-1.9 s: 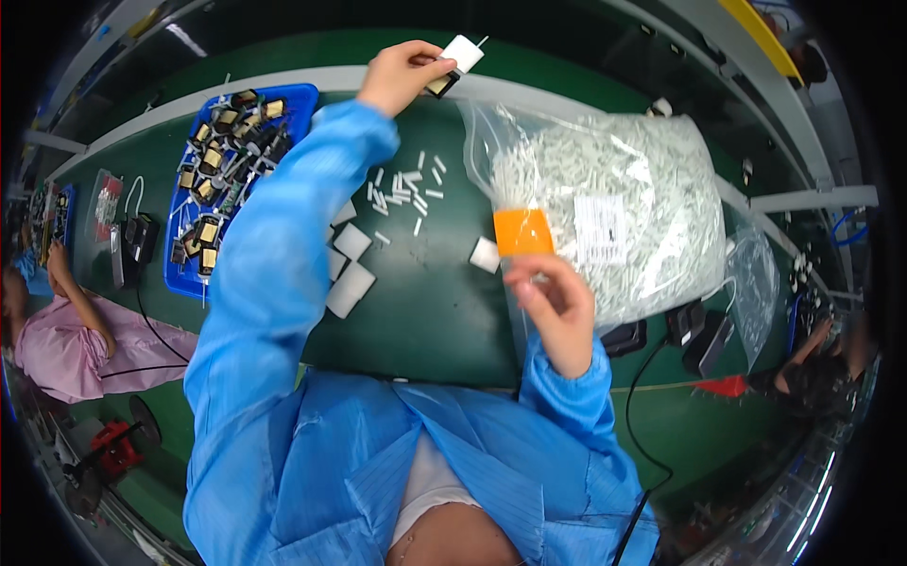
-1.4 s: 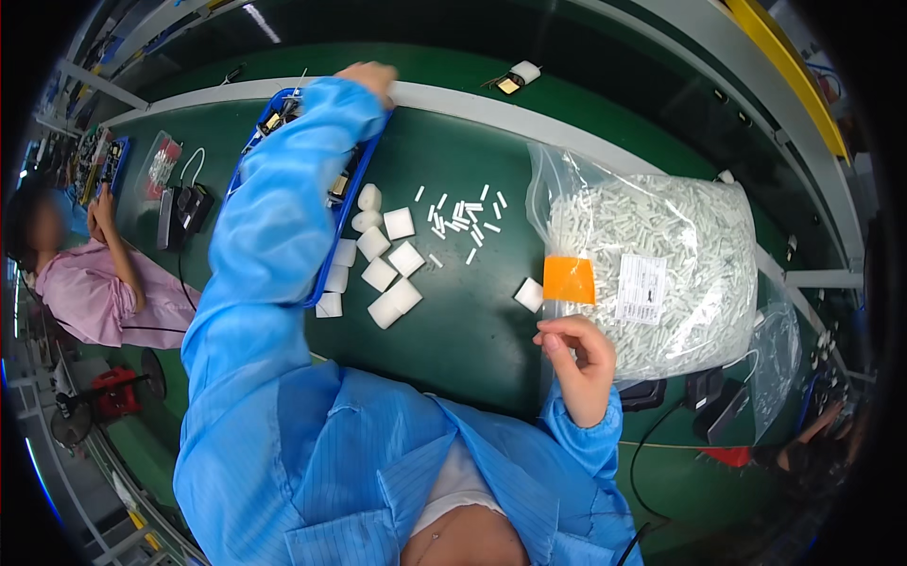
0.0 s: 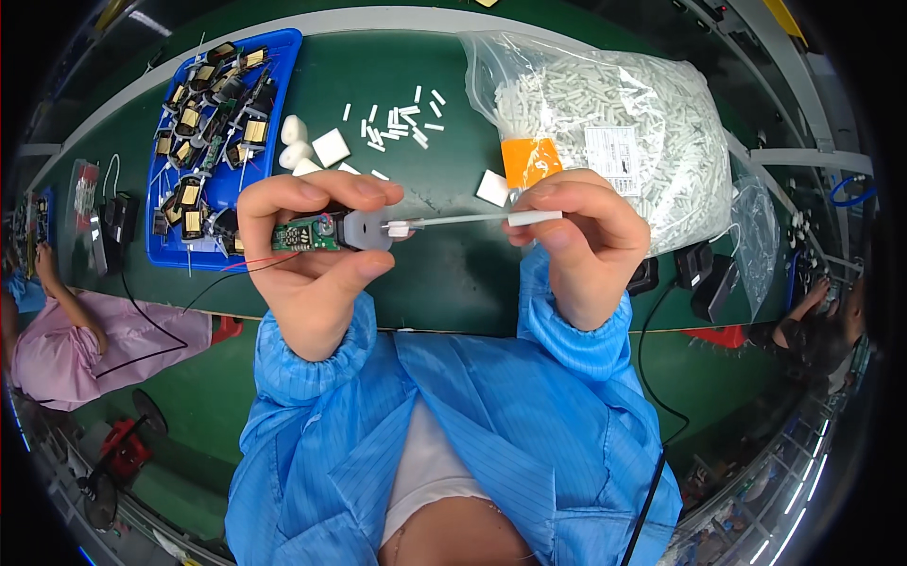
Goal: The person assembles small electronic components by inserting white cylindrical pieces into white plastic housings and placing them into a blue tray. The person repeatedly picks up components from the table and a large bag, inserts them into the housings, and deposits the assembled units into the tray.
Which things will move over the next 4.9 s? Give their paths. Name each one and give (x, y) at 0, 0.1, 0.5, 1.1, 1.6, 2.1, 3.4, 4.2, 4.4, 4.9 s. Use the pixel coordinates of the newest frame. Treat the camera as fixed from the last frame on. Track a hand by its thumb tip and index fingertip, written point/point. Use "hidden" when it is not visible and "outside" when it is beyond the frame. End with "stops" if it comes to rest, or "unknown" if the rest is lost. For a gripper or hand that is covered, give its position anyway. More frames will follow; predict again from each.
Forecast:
black motor module with shaft: (344, 231) (347, 225) (399, 235) (186, 221) (383, 193) (365, 212) (570, 325) (483, 285) (501, 249) outside
white foam sleeve: (352, 224) (352, 224) (352, 224) (352, 224) (422, 192) (421, 216) (489, 240) (486, 251) (518, 230) outside
small white tube: (534, 218) (531, 210) (488, 226) (226, 156) (323, 154) (395, 177) hidden hidden hidden hidden
left hand: (393, 277)/(302, 198) (396, 270)/(307, 197) (450, 275)/(369, 216) (229, 209)/(219, 175) (334, 199)/(331, 163) (400, 227)/(379, 184) (423, 238)/(435, 186) (408, 233)/(412, 196) (435, 233)/(435, 199) outside
right hand: (528, 230)/(536, 194) (523, 225)/(531, 189) (486, 229)/(491, 215) (376, 221)/(353, 206) (422, 221)/(415, 184) (422, 243)/(411, 195) (525, 266)/(535, 231) (418, 253)/(425, 209) (445, 235)/(455, 179) (467, 219)/(457, 205)

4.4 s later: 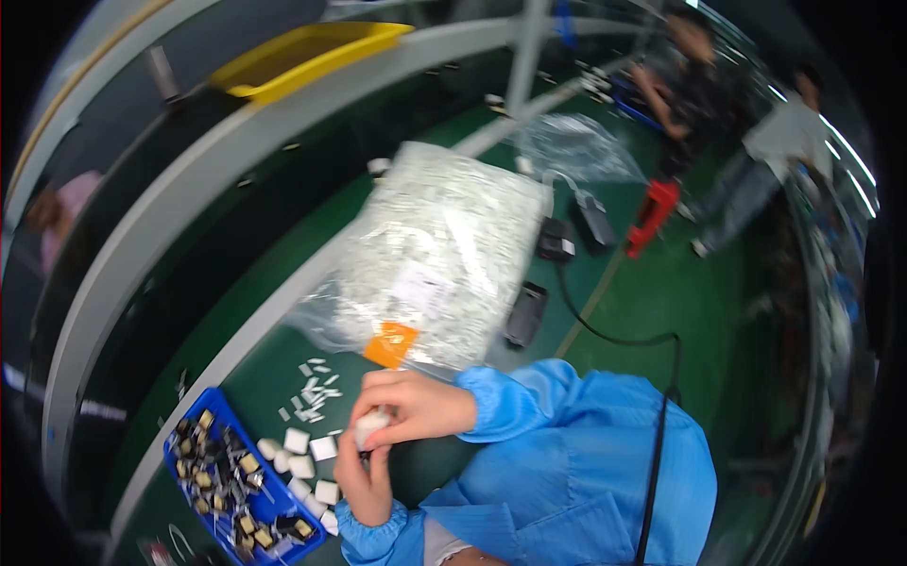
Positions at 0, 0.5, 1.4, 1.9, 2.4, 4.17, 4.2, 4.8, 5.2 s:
black motor module with shaft: (367, 444) (217, 297) (220, 338) stops
black motor module with shaft: hidden hidden hidden hidden hidden (270, 479) (281, 485) (355, 504) (359, 494)
white foam sleeve: (371, 426) (223, 283) (214, 326) (214, 326) (214, 326) (214, 326) (214, 326) hidden hidden
small white tube: hidden hidden hidden hidden hidden hidden hidden (407, 423) (399, 441)
left hand: (379, 443)/(362, 427) (236, 290)/(222, 289) (277, 483)/(247, 480) (291, 501)/(278, 497) (266, 518)/(245, 528) (277, 479)/(246, 472) (288, 488)/(258, 484) (343, 499)/(320, 526) (347, 497)/(330, 515)
right hand: (374, 445)/(349, 415) (385, 420)/(373, 419) (376, 450)/(367, 452) (379, 451)/(374, 456) (372, 455)/(363, 458) (326, 375)/(317, 367) (324, 378)/(315, 369) (413, 424)/(400, 408) (408, 436)/(392, 427)

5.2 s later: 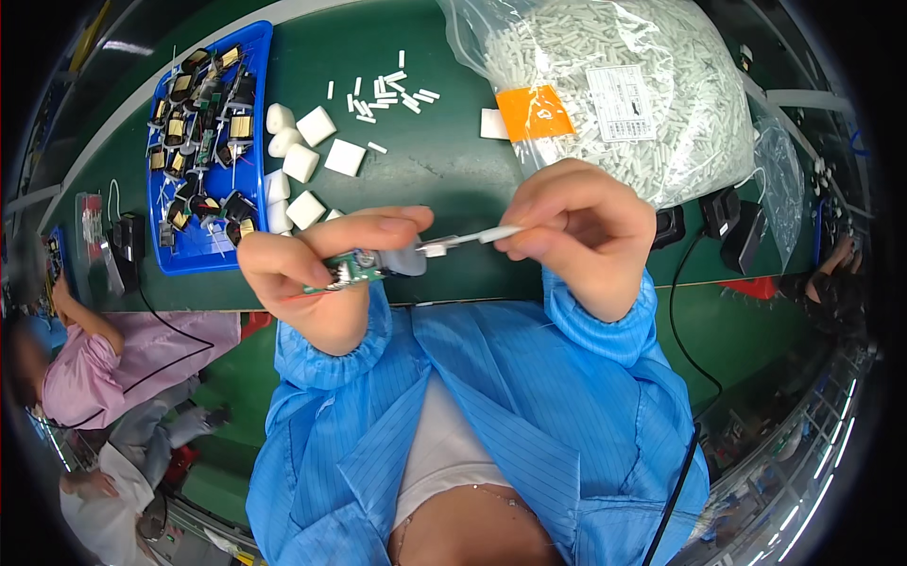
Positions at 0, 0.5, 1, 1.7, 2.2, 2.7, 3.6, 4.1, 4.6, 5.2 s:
black motor module with shaft: (377, 262) (400, 268) (319, 257) (353, 206) (391, 220) (415, 242) (403, 154) outside outside outside
black motor module with shaft: hidden hidden hidden hidden hidden hidden hidden hidden (211, 207) (247, 257)
white foam sleeve: (344, 157) (344, 157) (344, 157) (361, 204) (462, 202) (458, 215) (450, 124) outside outside outside
small white tube: (500, 233) (451, 254) (310, 214) (334, 151) (414, 177) hidden hidden hidden hidden hidden
left hand: (358, 257)/(305, 262) (383, 298)/(320, 265) (331, 263)/(320, 230) (382, 220)/(348, 172) (424, 239)/(385, 184) (454, 259)/(407, 203) (461, 147)/(441, 103) outside (204, 220)/(211, 193) (238, 256)/(244, 207)
right hand: (514, 236)/(514, 209) (453, 262)/(456, 253) (400, 123)/(397, 108) (392, 223)/(361, 183) (476, 221)/(459, 182) (458, 235)/(462, 203) (508, 179)/(509, 109) (502, 158)/(495, 148) (460, 169)/(452, 162) (388, 150)/(384, 137)

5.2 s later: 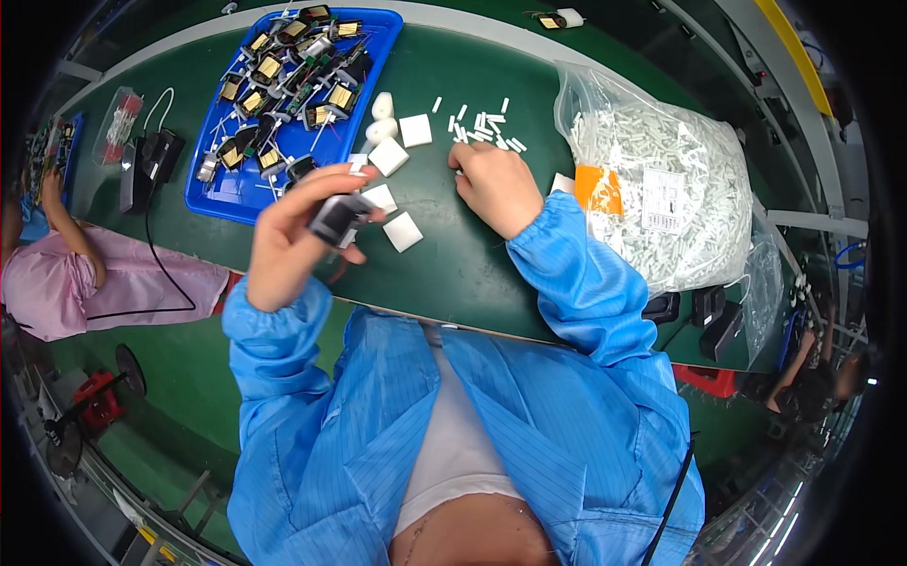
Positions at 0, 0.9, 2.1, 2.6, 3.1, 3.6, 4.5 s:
black motor module with shaft: (339, 218) (500, 232) (419, 264) (379, 200) (464, 220) (479, 227) (487, 252)
white foam sleeve: (415, 130) (415, 130) (415, 130) (435, 124) (515, 235) (532, 224) (523, 237)
small white tube: hidden (597, 192) (481, 244) (402, 154) (502, 178) (501, 168) hidden
left hand: (332, 213)/(356, 169) (519, 217)/(530, 200) (440, 280)/(436, 233) (370, 190)/(372, 163) (520, 254)/(500, 183) (540, 238)/(519, 184) (533, 266)/(527, 202)
right hand: (466, 178)/(467, 166) (602, 198)/(599, 175) (504, 210)/(491, 191) (439, 140)/(435, 119) (537, 255)/(531, 216) (547, 246)/(558, 199) (542, 253)/(544, 197)

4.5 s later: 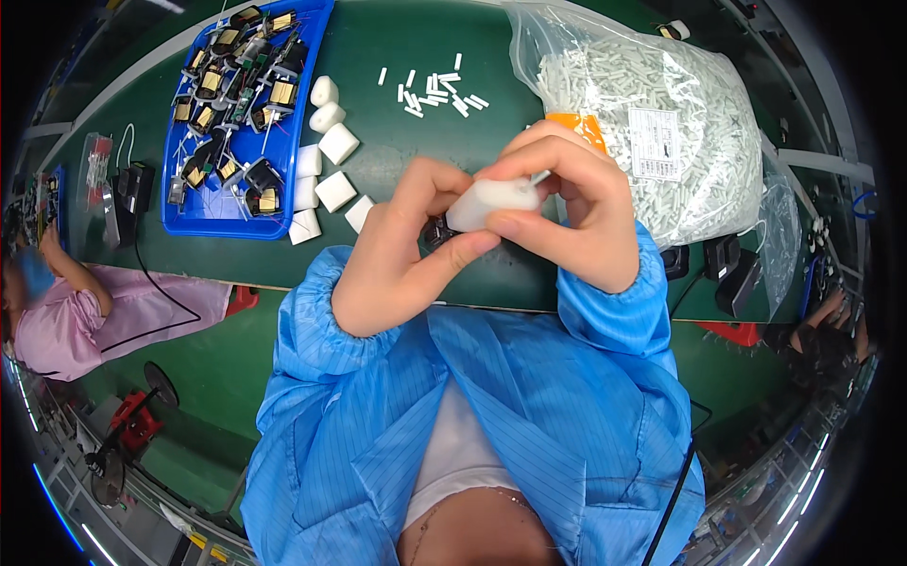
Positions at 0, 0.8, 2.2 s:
black motor module with shaft: (441, 231) outside outside
white foam sleeve: (490, 204) outside outside
left hand: (487, 243)/(471, 169) outside (357, 160)/(375, 111)
right hand: (492, 227)/(479, 163) (542, 171)/(533, 156) (497, 119)/(487, 102)

